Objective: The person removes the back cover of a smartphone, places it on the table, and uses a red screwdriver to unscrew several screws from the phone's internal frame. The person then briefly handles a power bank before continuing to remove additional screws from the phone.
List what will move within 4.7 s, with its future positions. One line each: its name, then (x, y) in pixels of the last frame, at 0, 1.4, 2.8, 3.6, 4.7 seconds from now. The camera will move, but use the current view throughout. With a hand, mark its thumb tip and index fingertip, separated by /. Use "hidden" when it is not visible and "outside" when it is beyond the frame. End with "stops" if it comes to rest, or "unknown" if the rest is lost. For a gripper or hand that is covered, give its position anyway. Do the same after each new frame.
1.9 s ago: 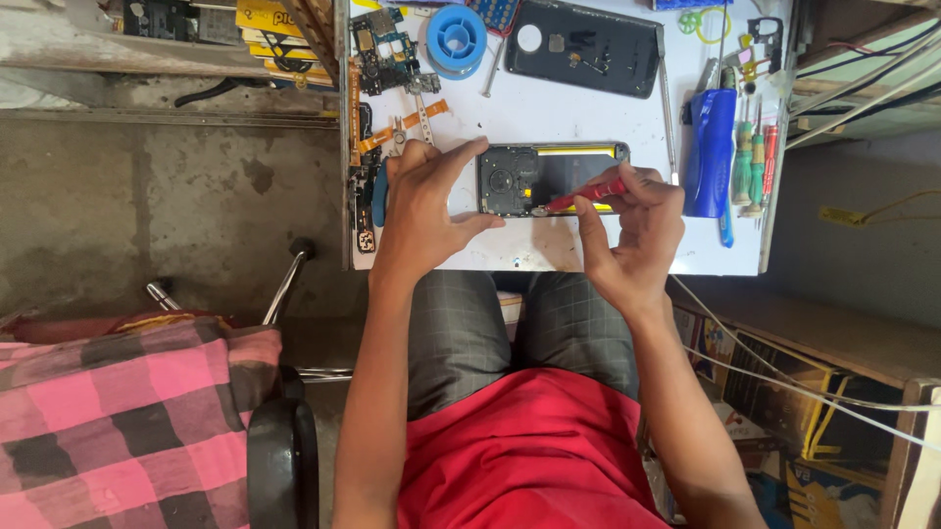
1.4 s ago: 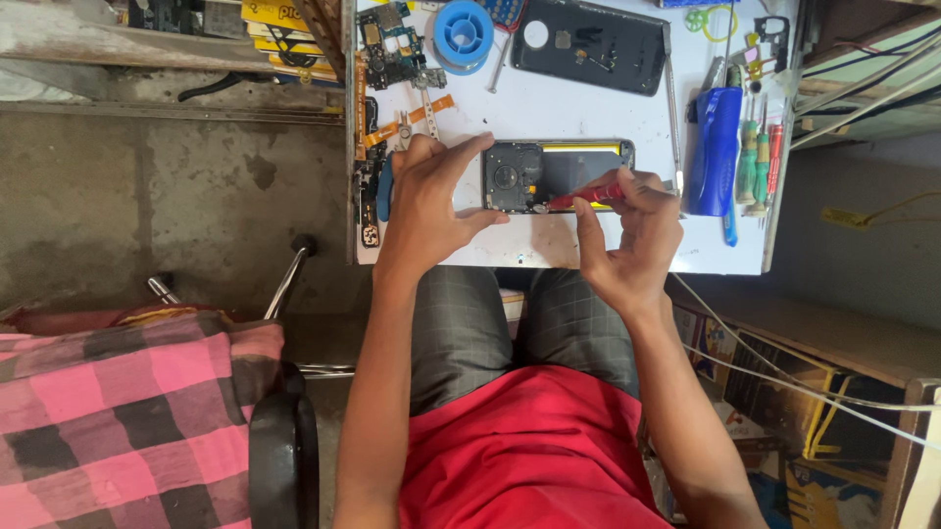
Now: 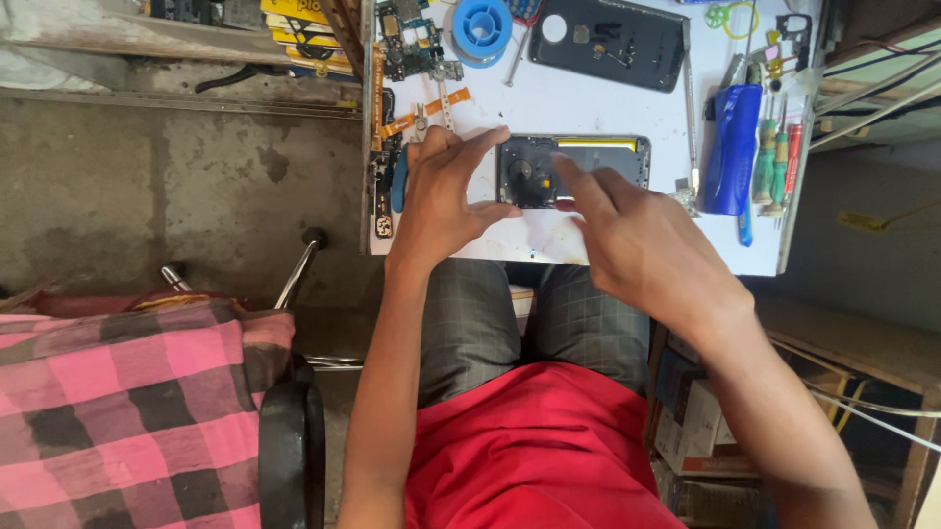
red precision screwdriver: (568, 206) (560, 203) (708, 36) (710, 20) (612, 113)
right hand: (570, 228)/(566, 175) (569, 218)/(559, 175) (749, 19)/(740, 21) (752, 5)/outside (594, 106)/(637, 85)

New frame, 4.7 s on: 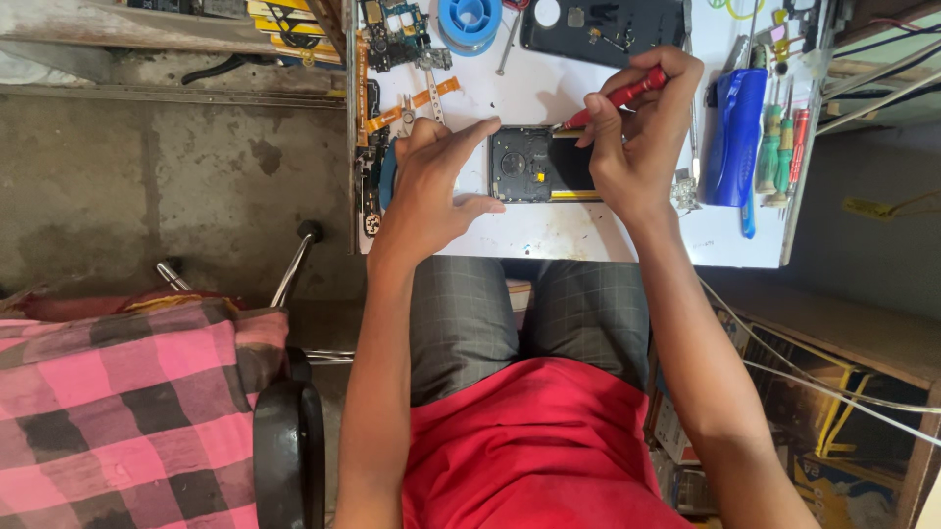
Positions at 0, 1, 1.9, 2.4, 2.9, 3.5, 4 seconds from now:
red precision screwdriver: (610, 101) hidden (572, 123) (573, 125) (570, 123) (599, 109) (633, 75)
right hand: (591, 95)/(636, 72) (550, 117)/(547, 82) (588, 129)/(577, 86) (561, 138)/(572, 83) (563, 123)/(574, 88) (581, 101)/(592, 70) (619, 80)/(674, 28)

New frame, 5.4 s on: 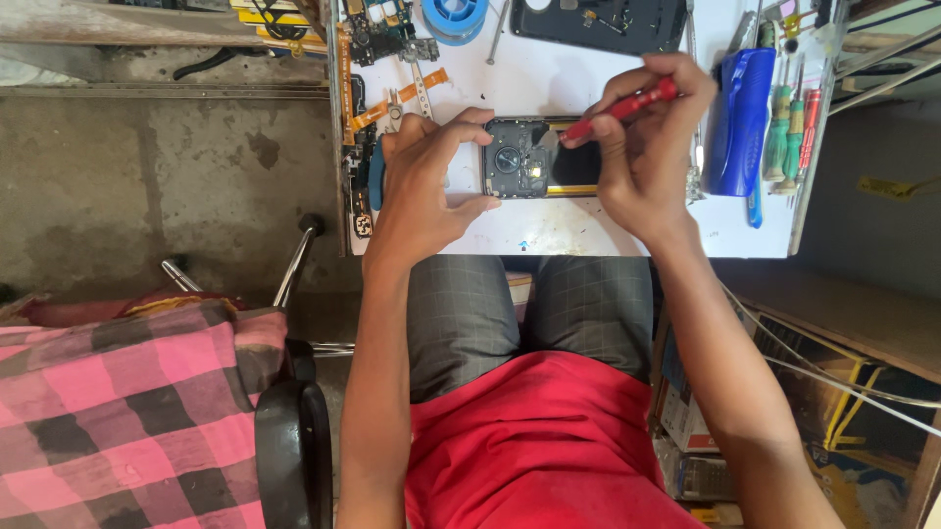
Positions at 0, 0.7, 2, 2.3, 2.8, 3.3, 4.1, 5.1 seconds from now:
red precision screwdriver: (617, 110) (609, 95) hidden hidden (542, 94) (548, 99) (565, 93) (674, 36)
left hand: (497, 211)/(485, 141) (498, 209)/(488, 140) (497, 206)/(487, 130) (499, 207)/(489, 118) (499, 208)/(487, 134) (500, 207)/(488, 129) (497, 206)/(483, 138) (498, 207)/(491, 126)
right hand: (595, 114)/(647, 71) (596, 93)/(647, 59) (511, 111)/(539, 105) (517, 106)/(510, 73) (521, 95)/(549, 71) (540, 111)/(541, 73) (541, 103)/(548, 60) (682, 27)/outside

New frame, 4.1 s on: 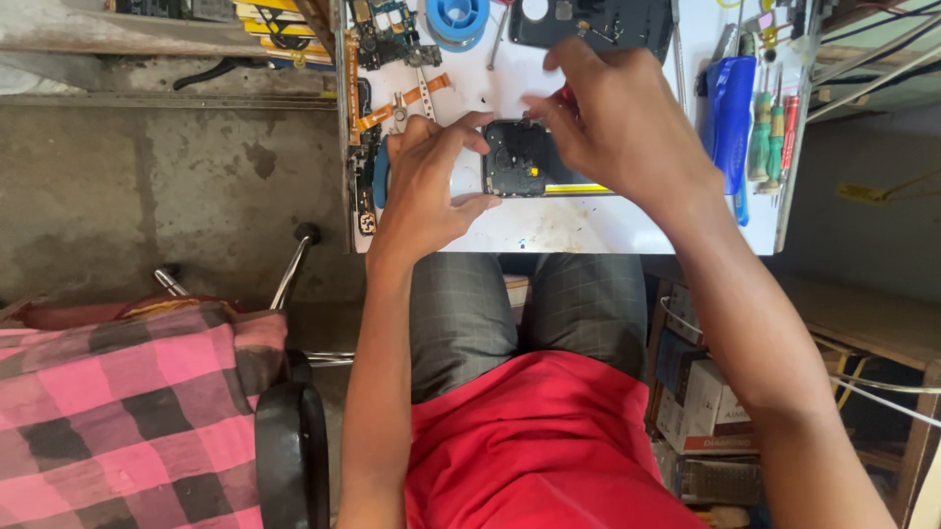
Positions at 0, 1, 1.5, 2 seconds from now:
red precision screwdriver: (562, 98) (661, 51) (682, 30) (699, 12)
right hand: (539, 108)/(546, 67) (668, 42)/(707, 7) (718, 6)/(706, 14) outside

